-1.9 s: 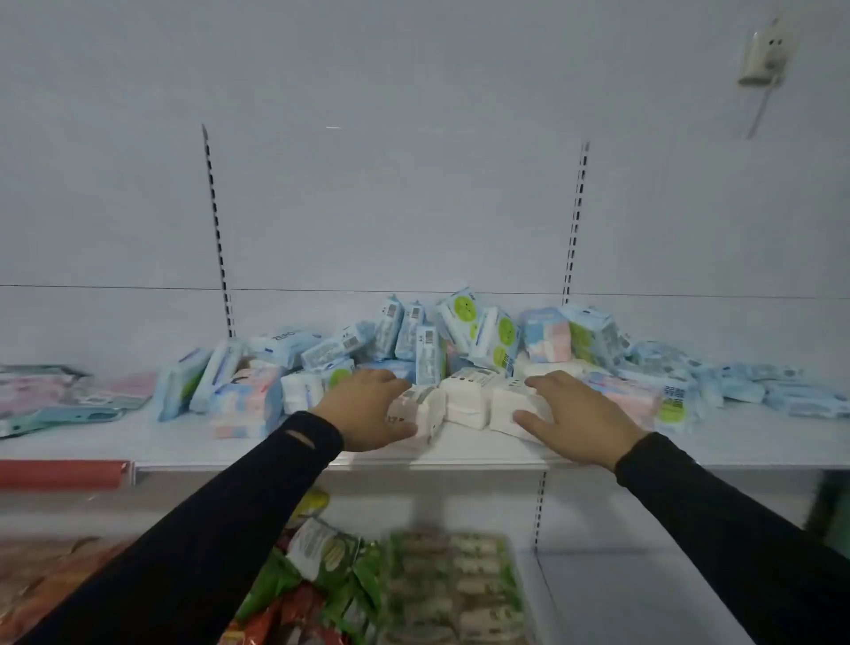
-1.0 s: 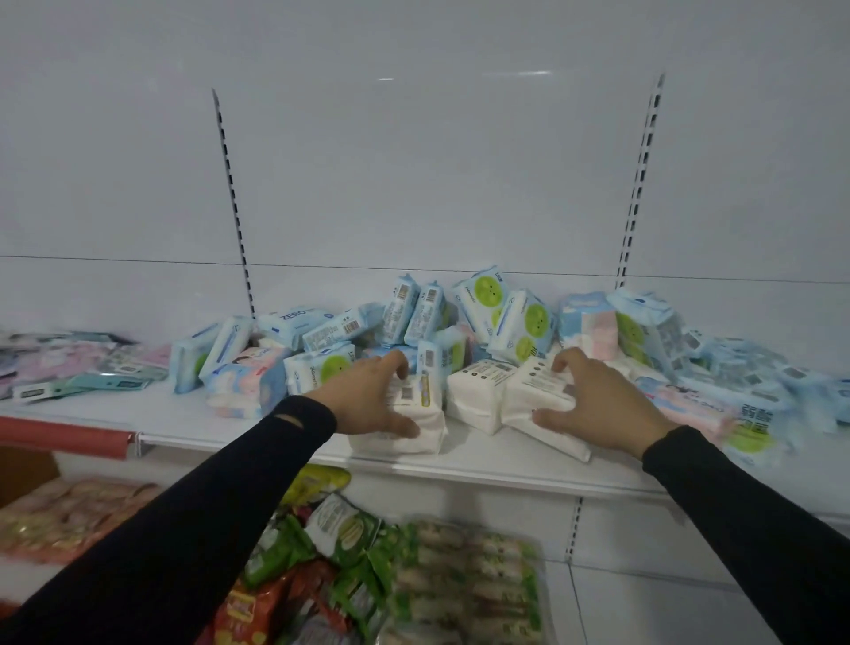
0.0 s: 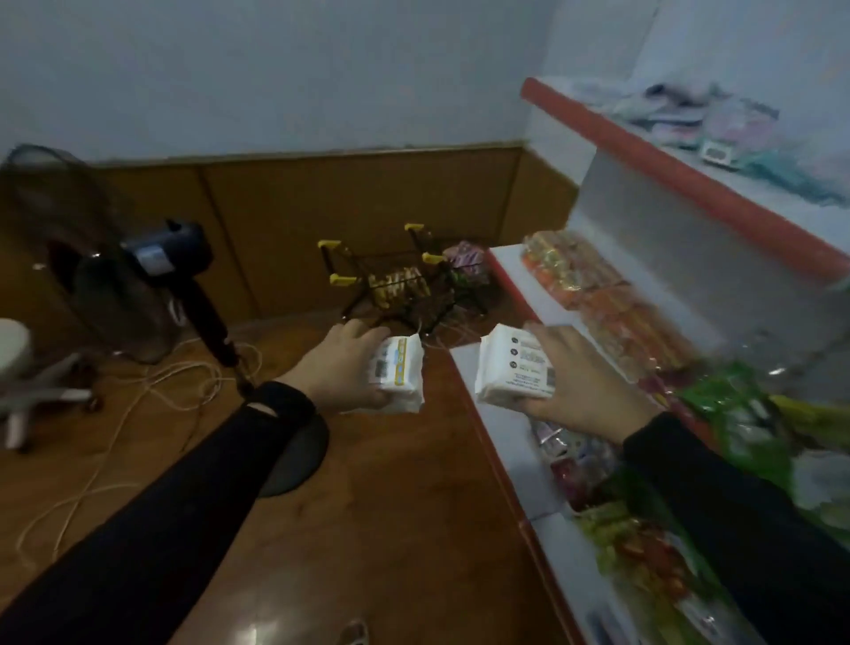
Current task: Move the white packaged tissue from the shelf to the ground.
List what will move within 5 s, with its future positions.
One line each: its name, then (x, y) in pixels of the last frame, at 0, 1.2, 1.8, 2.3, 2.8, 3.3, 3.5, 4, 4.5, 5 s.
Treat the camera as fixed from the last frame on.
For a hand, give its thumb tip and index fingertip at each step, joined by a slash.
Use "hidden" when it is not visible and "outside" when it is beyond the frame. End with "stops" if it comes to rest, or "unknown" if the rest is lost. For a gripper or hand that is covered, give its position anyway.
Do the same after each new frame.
white tissue pack with yellow stripe: (392, 371) (355, 481) (348, 483) stops
white tissue pack with yellow stripe: (515, 366) (375, 474) stops
left hand: (398, 396)/(390, 325) (356, 491)/(351, 468) (369, 340)/(357, 326) (459, 181)/(456, 161) outside outside unknown
right hand: (503, 401)/(526, 321) (380, 488)/(376, 464) (411, 344)/(415, 322) (560, 198)/(579, 174) outside unknown

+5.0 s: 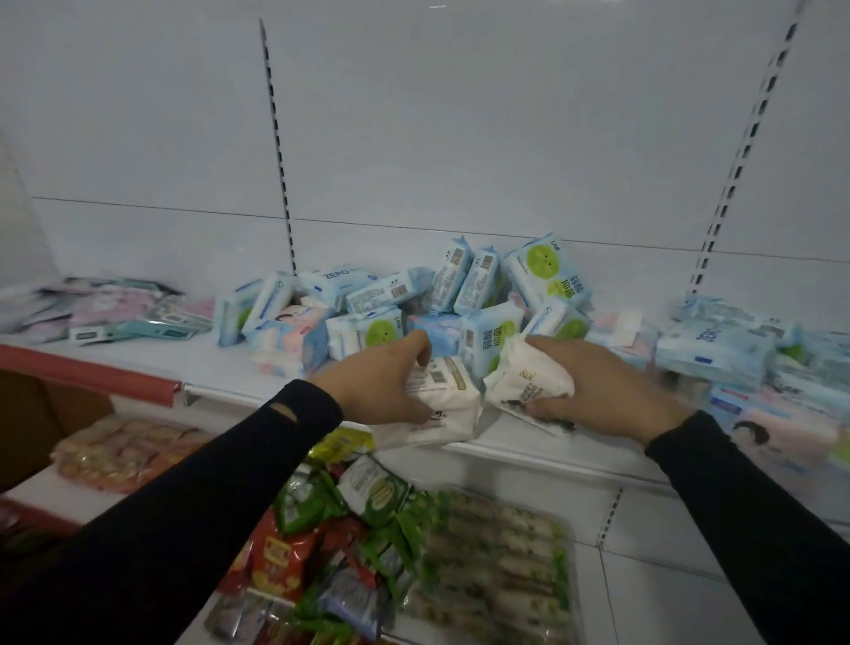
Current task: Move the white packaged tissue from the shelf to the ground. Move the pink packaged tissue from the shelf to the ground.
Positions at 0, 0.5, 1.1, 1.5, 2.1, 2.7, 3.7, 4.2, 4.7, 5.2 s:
white tissue pack with yellow stripe: (436, 400) outside outside outside outside outside stops
white tissue pack with black print: (529, 380) (192, 433) outside outside outside outside stops
pink and blue tissue pack: (622, 338) (622, 338) (622, 338) (622, 338) (622, 338) (622, 338) (622, 338) (622, 338) (588, 364) (668, 365)
light blue ZERO pack: (713, 354) (713, 354) (713, 354) (713, 354) (713, 354) (713, 354) (713, 354) (713, 361) (672, 372) (685, 391)
left hand: (434, 410)/(427, 362) outside outside outside outside outside (592, 461)/(570, 389) (662, 365)/(646, 317) (590, 331)/(593, 313) (674, 373)/(663, 370)
right hand: (521, 409)/(520, 336) (160, 499)/(171, 382) outside outside outside outside (719, 486)/(732, 426) (707, 386)/(724, 332) (682, 394)/(658, 346) (740, 328)/(738, 289)

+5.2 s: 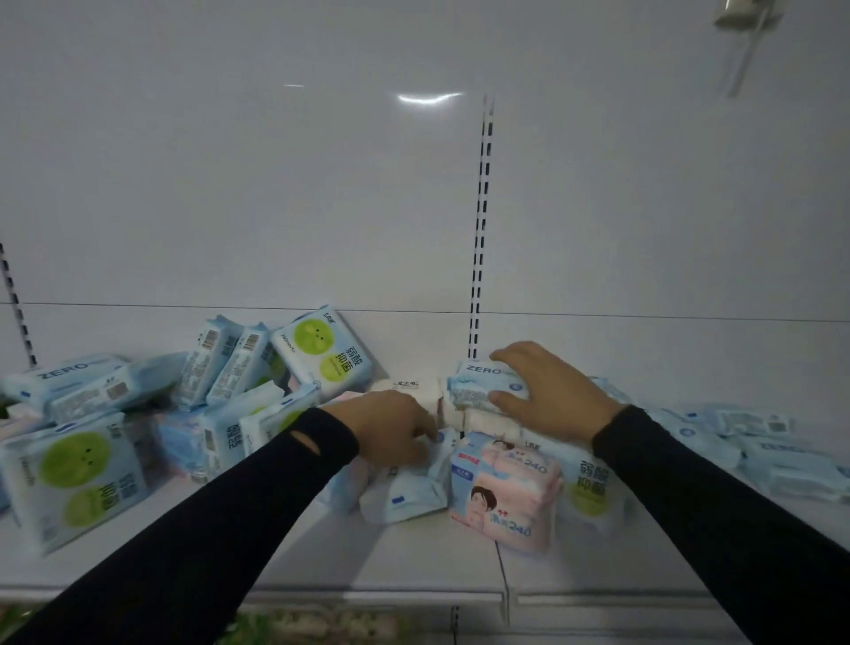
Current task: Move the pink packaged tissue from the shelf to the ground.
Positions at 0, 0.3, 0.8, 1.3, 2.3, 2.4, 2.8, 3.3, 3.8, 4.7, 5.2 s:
white tissue pack with black print: (409, 398) (414, 408) (417, 407) (413, 336) hidden hidden hidden hidden hidden hidden hidden
white tissue pack with black print: (486, 423) (486, 423) (485, 408) (485, 372) hidden hidden hidden outside outside hidden hidden
light blue ZERO pack: (487, 386) (512, 382) hidden hidden hidden hidden hidden hidden hidden hidden hidden
left hand: (430, 447)/(433, 441) (421, 401)/(424, 375) (412, 407)/(418, 383) (417, 350)/(409, 303) unknown
right hand: (489, 390)/(489, 350) (518, 388)/(518, 362) (497, 430)/(487, 388) (479, 373)/(490, 353) unknown

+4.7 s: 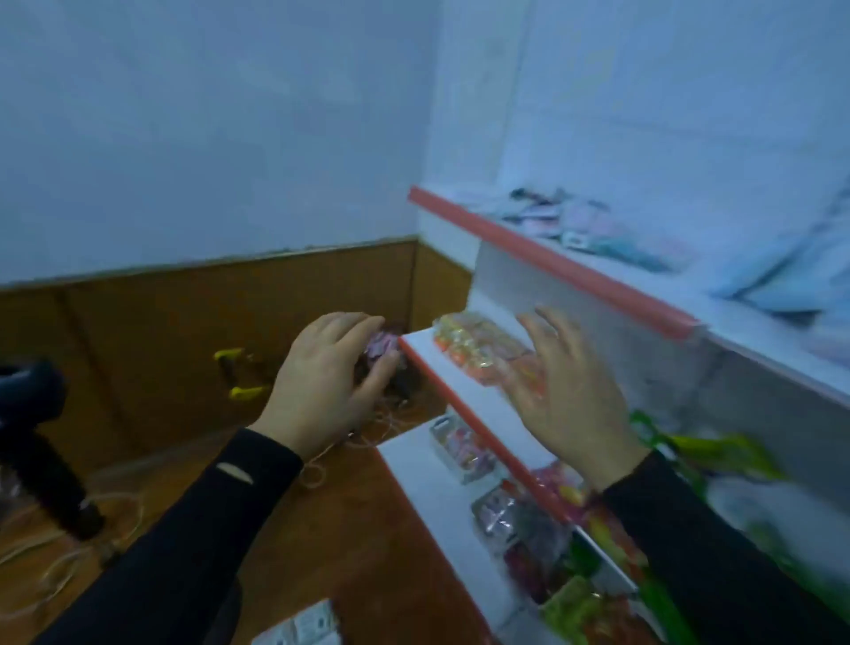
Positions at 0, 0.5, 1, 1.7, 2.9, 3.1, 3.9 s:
left hand: (396, 351)/(383, 319) outside unknown

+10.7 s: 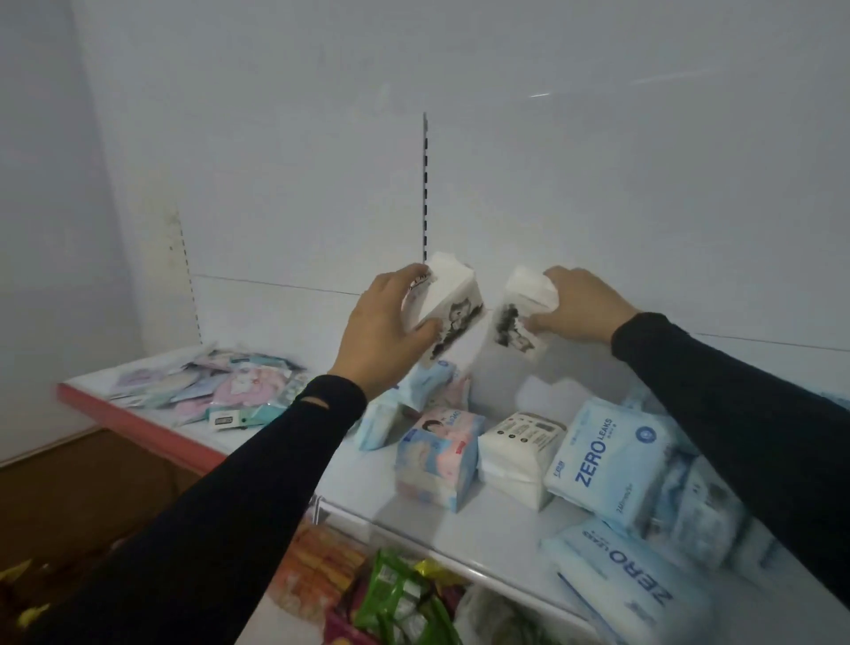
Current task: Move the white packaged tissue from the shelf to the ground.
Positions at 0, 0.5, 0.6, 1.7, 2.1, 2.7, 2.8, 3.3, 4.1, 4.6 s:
white tissue pack with black print: (445, 306) outside hidden outside outside outside outside outside hidden hidden
white tissue pack with black print: (523, 314) (298, 393) (170, 499) outside outside outside outside outside hidden hidden
left hand: (436, 318)/(424, 266) outside outside outside outside outside outside outside (385, 455)/(374, 407) (557, 475)/(527, 430)
right hand: (526, 325)/(543, 283) (304, 410)/(307, 331) (175, 525)/(178, 410) outside outside outside outside outside (513, 461)/(526, 404) (582, 496)/(585, 423)

